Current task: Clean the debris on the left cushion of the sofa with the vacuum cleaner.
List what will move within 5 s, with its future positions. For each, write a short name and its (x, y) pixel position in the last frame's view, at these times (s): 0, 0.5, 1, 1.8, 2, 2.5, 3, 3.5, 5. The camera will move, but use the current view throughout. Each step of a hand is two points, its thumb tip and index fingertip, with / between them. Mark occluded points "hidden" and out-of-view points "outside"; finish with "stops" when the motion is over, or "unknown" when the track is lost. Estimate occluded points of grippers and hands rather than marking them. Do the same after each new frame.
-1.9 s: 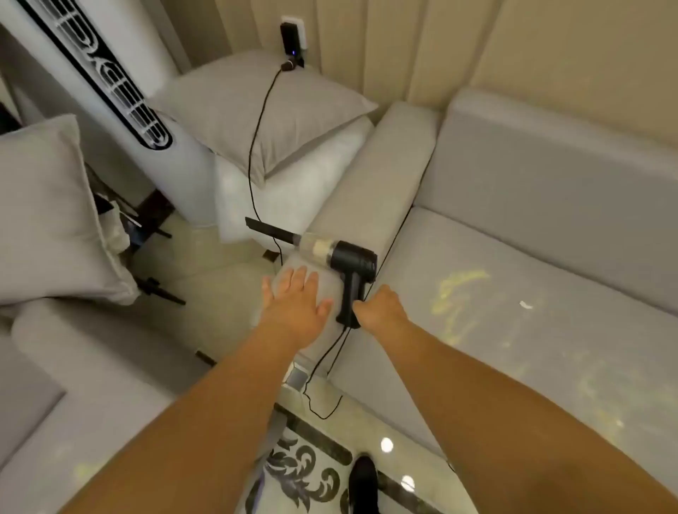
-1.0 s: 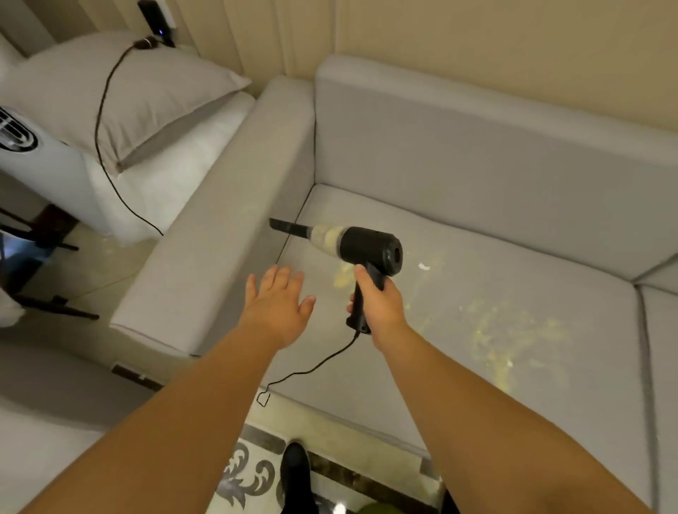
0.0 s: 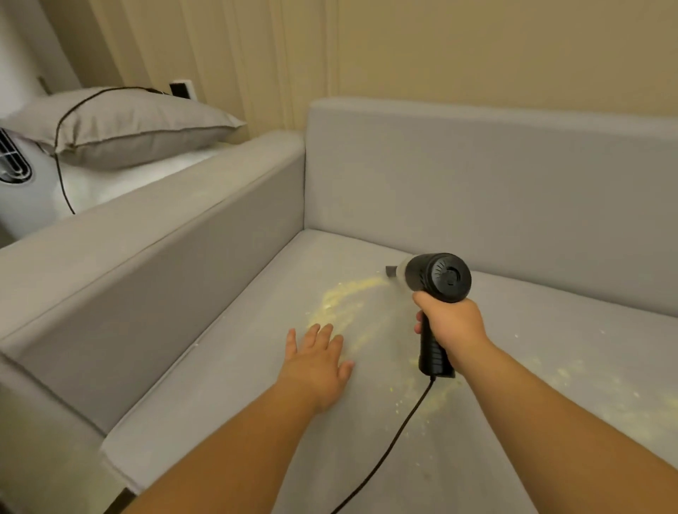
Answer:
black handheld vacuum cleaner: (432, 277) (408, 284) (421, 287) (409, 306) (406, 303) (383, 305) (371, 299) (383, 308) (361, 323)
left hand: (349, 356)/(338, 330) (326, 369)/(322, 340) (350, 386)/(346, 355) (337, 407)/(332, 370) (337, 407)/(331, 370) (334, 412)/(332, 375) (335, 411)/(332, 373) (336, 409)/(333, 372) (327, 406)/(325, 369)
right hand: (417, 302)/(420, 305) (394, 308)/(397, 310) (405, 312)/(408, 313) (394, 328)/(398, 330) (390, 326)/(394, 326) (372, 331)/(376, 329) (361, 325)/(365, 323) (371, 333)/(374, 332) (347, 345)/(352, 344)

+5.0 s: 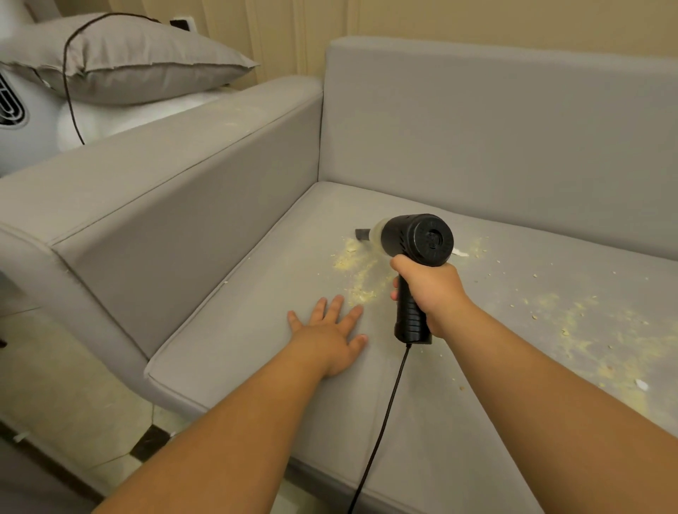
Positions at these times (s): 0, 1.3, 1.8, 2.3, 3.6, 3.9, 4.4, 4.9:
black handheld vacuum cleaner: (412, 241) (421, 263) (416, 270) (405, 243) (441, 273) (452, 280) (454, 267) (475, 252)
left hand: (364, 332)/(358, 302) (338, 339)/(335, 311) (343, 335)/(339, 309) (343, 327)/(339, 300) (335, 338)/(329, 310) (338, 349)/(333, 319) (335, 349)/(330, 318) (337, 341)/(331, 314)
right hand: (393, 267)/(396, 267) (400, 291)/(403, 291) (398, 302)/(401, 304) (388, 270)/(391, 271) (421, 306)/(425, 309) (431, 313)/(433, 316) (437, 299)/(438, 300) (454, 277)/(458, 279)

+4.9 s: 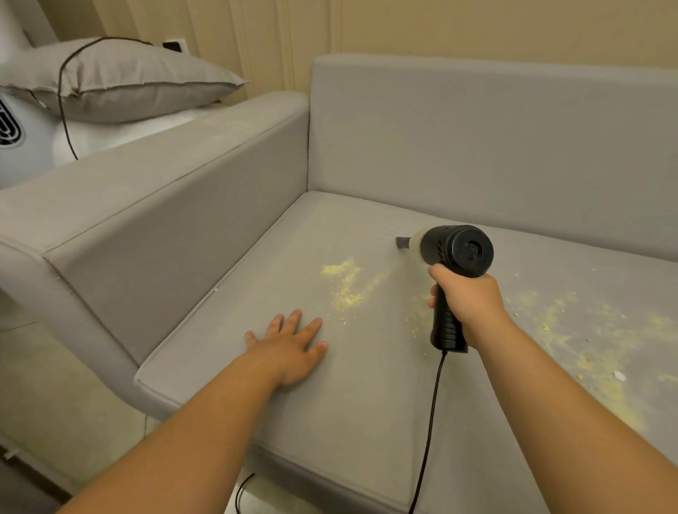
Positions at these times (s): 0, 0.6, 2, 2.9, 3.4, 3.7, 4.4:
black handheld vacuum cleaner: (450, 250) (414, 282) (382, 293) (435, 283) (428, 288) (434, 285) (444, 309)
left hand: (324, 341)/(319, 316) (325, 348)/(321, 322) (305, 355)/(301, 327) (310, 349)/(307, 322) (311, 350)/(309, 322) (318, 354)/(316, 326) (330, 377)/(329, 344)
right hand: (432, 274)/(437, 276) (401, 318)/(404, 323) (372, 332)/(376, 335) (419, 319)/(421, 323) (413, 323)/(416, 326) (416, 322)/(418, 324) (423, 346)/(425, 350)

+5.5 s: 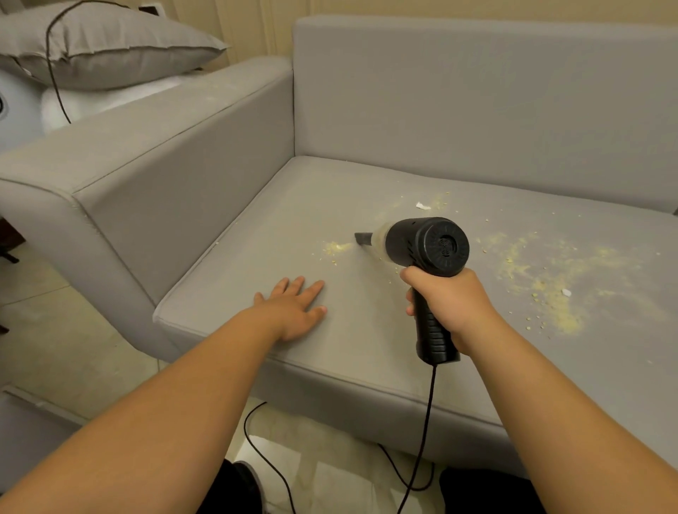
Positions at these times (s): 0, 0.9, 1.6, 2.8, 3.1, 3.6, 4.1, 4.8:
black handheld vacuum cleaner: (422, 246) (401, 254) (407, 263) (424, 302) (469, 345) (477, 364) (526, 289) (500, 175)
left hand: (322, 305)/(320, 280) (327, 315)/(322, 289) (332, 330)/(326, 301) (359, 357)/(350, 321) (362, 376)/(352, 334) (367, 393)/(357, 345) (413, 374)/(405, 332) (397, 277)/(388, 248)
right hand: (405, 279)/(406, 279) (386, 289)/(388, 293) (390, 300)/(393, 301) (404, 342)/(407, 345) (438, 395)/(440, 389) (437, 416)/(441, 411) (494, 338)/(500, 330) (479, 194)/(484, 195)

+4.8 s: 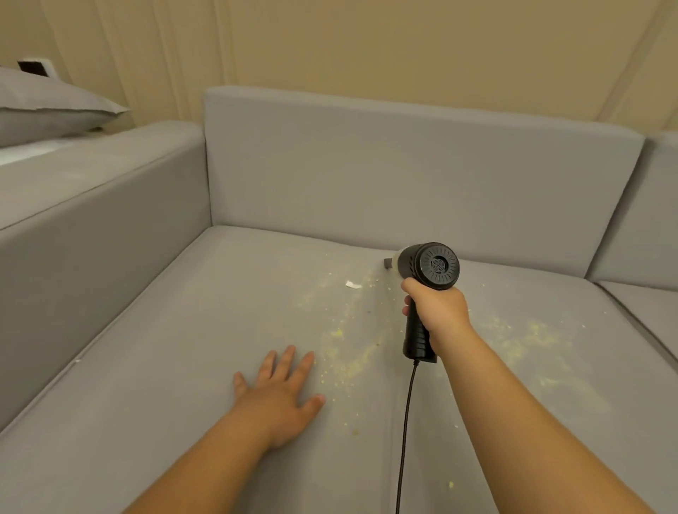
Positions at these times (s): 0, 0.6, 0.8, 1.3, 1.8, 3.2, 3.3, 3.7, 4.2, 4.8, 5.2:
black handheld vacuum cleaner: (425, 266) (367, 245) (377, 245) (413, 268) (378, 272) (388, 282) (390, 286) (386, 290) (377, 307) (401, 292) (406, 290)
left hand: (321, 392)/(311, 349) (309, 377)/(290, 342) (306, 378)/(287, 344) (308, 381)/(293, 346) (308, 382)/(293, 346) (310, 381)/(296, 345) (311, 381)/(297, 344) (307, 382)/(294, 346) stops
right hand: (405, 288)/(410, 287) (354, 268)/(358, 266) (363, 270)/(369, 268) (397, 293)/(402, 293) (367, 303)/(371, 301) (376, 314)/(378, 317) (377, 318)/(381, 318) (375, 326)/(378, 325) (375, 347)/(380, 352) (388, 326)/(391, 327) (393, 323)/(396, 324)

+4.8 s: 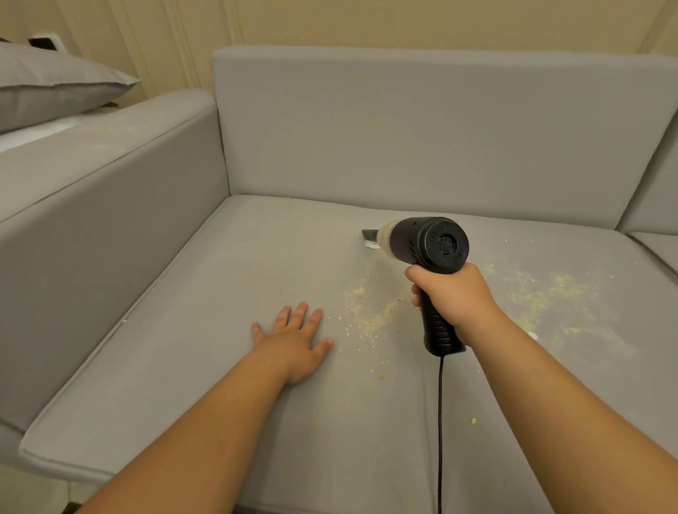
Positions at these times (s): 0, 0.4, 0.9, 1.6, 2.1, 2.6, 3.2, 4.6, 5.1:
black handheld vacuum cleaner: (424, 244) (429, 240) (468, 240) (454, 246) (489, 249) (456, 252) (486, 266) (424, 289) (449, 286)
left hand: (330, 336)/(319, 307) (331, 335)/(320, 306) (341, 337)/(336, 306) (343, 335)/(333, 303) (341, 335)/(330, 304) (341, 334)/(330, 304) (334, 344)/(321, 312) (330, 363)/(314, 326) (329, 362)/(315, 327)
right hand: (411, 277)/(414, 279) (416, 273)/(419, 275) (449, 267)/(452, 266) (438, 279)/(440, 280) (467, 276)/(471, 273) (439, 286)/(441, 285) (466, 299)/(469, 296) (412, 329)/(414, 330) (430, 323)/(433, 318)

